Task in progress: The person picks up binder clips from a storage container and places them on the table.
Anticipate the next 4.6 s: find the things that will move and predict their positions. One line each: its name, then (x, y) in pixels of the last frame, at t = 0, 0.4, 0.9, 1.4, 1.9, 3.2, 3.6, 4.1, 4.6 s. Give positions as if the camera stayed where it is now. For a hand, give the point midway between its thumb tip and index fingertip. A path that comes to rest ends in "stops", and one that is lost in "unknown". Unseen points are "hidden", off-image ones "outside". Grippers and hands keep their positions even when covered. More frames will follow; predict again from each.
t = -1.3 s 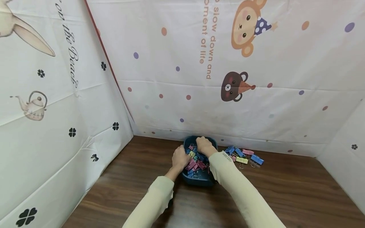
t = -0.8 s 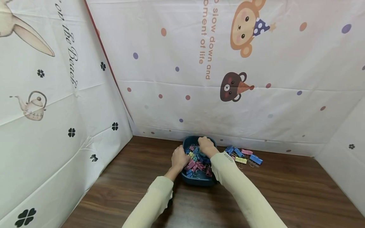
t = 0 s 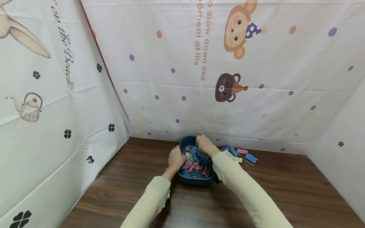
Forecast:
teal binder clip: (200, 154) (202, 147) (208, 150) (209, 146) (240, 148) (247, 164) stops
right hand: (199, 151) (203, 145) (209, 148) (212, 143) (243, 146) (252, 160) (250, 154) (218, 140) (200, 151)

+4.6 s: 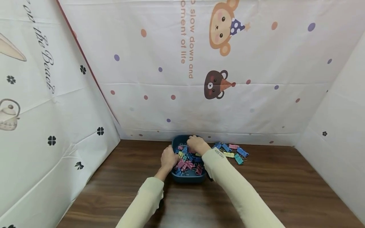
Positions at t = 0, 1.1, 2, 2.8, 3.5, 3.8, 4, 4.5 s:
pink binder clip: hidden hidden (205, 141) (217, 163) stops
right hand: (192, 150) (192, 151) (206, 142) (220, 162) (219, 152) (212, 146) (201, 146) (194, 159)

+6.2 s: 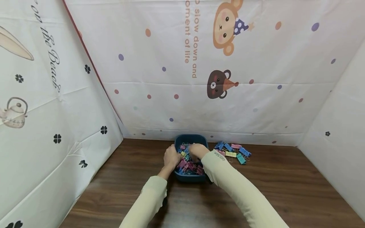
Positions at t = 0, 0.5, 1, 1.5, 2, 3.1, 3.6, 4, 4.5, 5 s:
blue binder clip: hidden hidden (214, 148) (234, 162) (231, 162) stops
right hand: (196, 157) (197, 151) (212, 146) (234, 159) (234, 159) (221, 143) (193, 154) (192, 153) (194, 156) (195, 152)

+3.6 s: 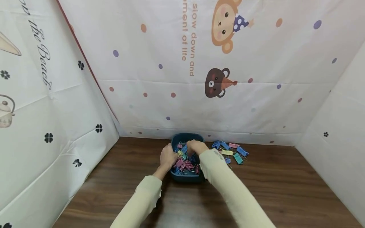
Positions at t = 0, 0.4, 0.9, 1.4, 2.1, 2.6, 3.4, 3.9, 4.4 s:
blue binder clip: hidden hidden hidden hidden (204, 145) (228, 155) (238, 164) (235, 163) (235, 162)
right hand: (190, 154) (189, 153) (192, 156) (192, 152) (205, 146) (230, 155) (240, 165) (240, 163) (232, 150)

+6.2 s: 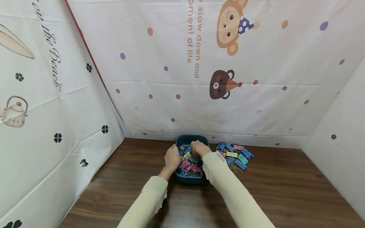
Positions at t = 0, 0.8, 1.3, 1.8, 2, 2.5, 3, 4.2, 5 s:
teal binder clip: (194, 160) (212, 140) (250, 151) (255, 162) (254, 163) (253, 163) hidden (252, 163) (252, 163)
yellow binder clip: (187, 156) (187, 156) (187, 156) (187, 156) (187, 156) (187, 156) (187, 156) hidden (196, 150)
right hand: (195, 160) (216, 138) (254, 146) (260, 157) stops

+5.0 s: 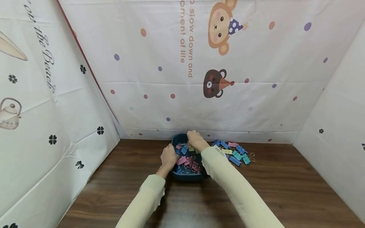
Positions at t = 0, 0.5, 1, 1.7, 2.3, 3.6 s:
yellow binder clip: (191, 148) (221, 135) (253, 147) (247, 150) stops
right hand: (190, 143) (221, 129) (253, 142) (247, 147) (243, 142) (182, 151)

